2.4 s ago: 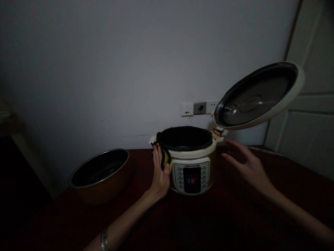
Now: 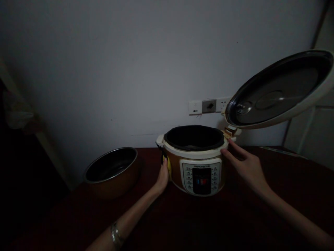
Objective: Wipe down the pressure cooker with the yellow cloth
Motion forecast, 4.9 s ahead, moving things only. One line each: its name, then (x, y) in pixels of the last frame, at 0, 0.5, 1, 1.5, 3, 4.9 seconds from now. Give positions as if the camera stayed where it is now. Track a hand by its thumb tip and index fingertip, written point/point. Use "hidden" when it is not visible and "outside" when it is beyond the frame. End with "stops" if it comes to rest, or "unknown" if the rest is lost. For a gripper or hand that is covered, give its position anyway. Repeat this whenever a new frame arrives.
yellow cloth with black trim: (166, 162) (168, 169) (177, 184) (174, 179) (187, 192) hidden
left hand: (166, 157)/(172, 154) (165, 158)/(174, 158) (170, 168)/(178, 168) (168, 164)/(176, 164) (179, 174)/(187, 171) unknown

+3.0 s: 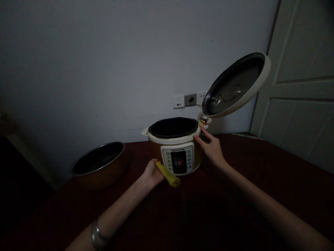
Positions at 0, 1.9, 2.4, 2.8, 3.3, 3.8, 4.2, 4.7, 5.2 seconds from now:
yellow cloth with black trim: (168, 174) hidden hidden hidden (150, 141) (161, 144) (184, 175) (179, 152) (171, 152)
right hand: (194, 135)/(199, 126) (194, 136)/(199, 126) (193, 136)/(199, 126) (193, 136)/(199, 126) (193, 136)/(199, 127) (201, 146)/(204, 127) (183, 165)/(184, 159) (184, 159)/(176, 153) (172, 171)/(162, 156)

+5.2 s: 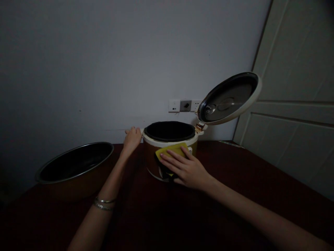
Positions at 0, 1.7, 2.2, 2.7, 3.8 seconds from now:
yellow cloth with black trim: (170, 156) (170, 174) (165, 166) (165, 149) (180, 158)
right hand: (170, 177)/(161, 161) (176, 187)/(163, 184) (167, 179)/(156, 171) (164, 165)/(156, 152) (184, 169)/(172, 165)

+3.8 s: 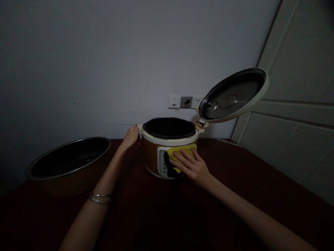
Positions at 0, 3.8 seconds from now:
yellow cloth with black trim: (180, 156) (165, 169)
right hand: (183, 167)/(171, 163) (169, 186)/(158, 181)

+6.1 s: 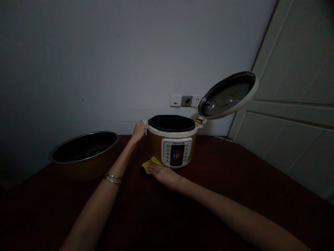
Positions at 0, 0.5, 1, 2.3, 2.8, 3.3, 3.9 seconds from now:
yellow cloth with black trim: (151, 165) (173, 172) (199, 169) (200, 177) stops
pressure cooker lid: (228, 96) (228, 96) (228, 96) (227, 95) (209, 94) (192, 92) (173, 112)
right hand: (154, 175)/(147, 169) (179, 180)/(169, 174) (216, 182)/(197, 169) (233, 101)/(227, 101) unknown

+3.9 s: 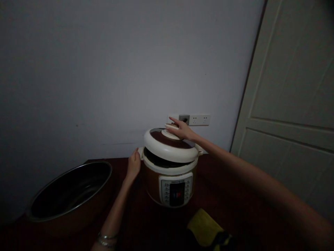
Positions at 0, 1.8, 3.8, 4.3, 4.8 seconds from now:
yellow cloth with black trim: (208, 229) hidden (189, 154) (184, 137) (189, 143)
pressure cooker lid: (171, 143) (169, 150) stops

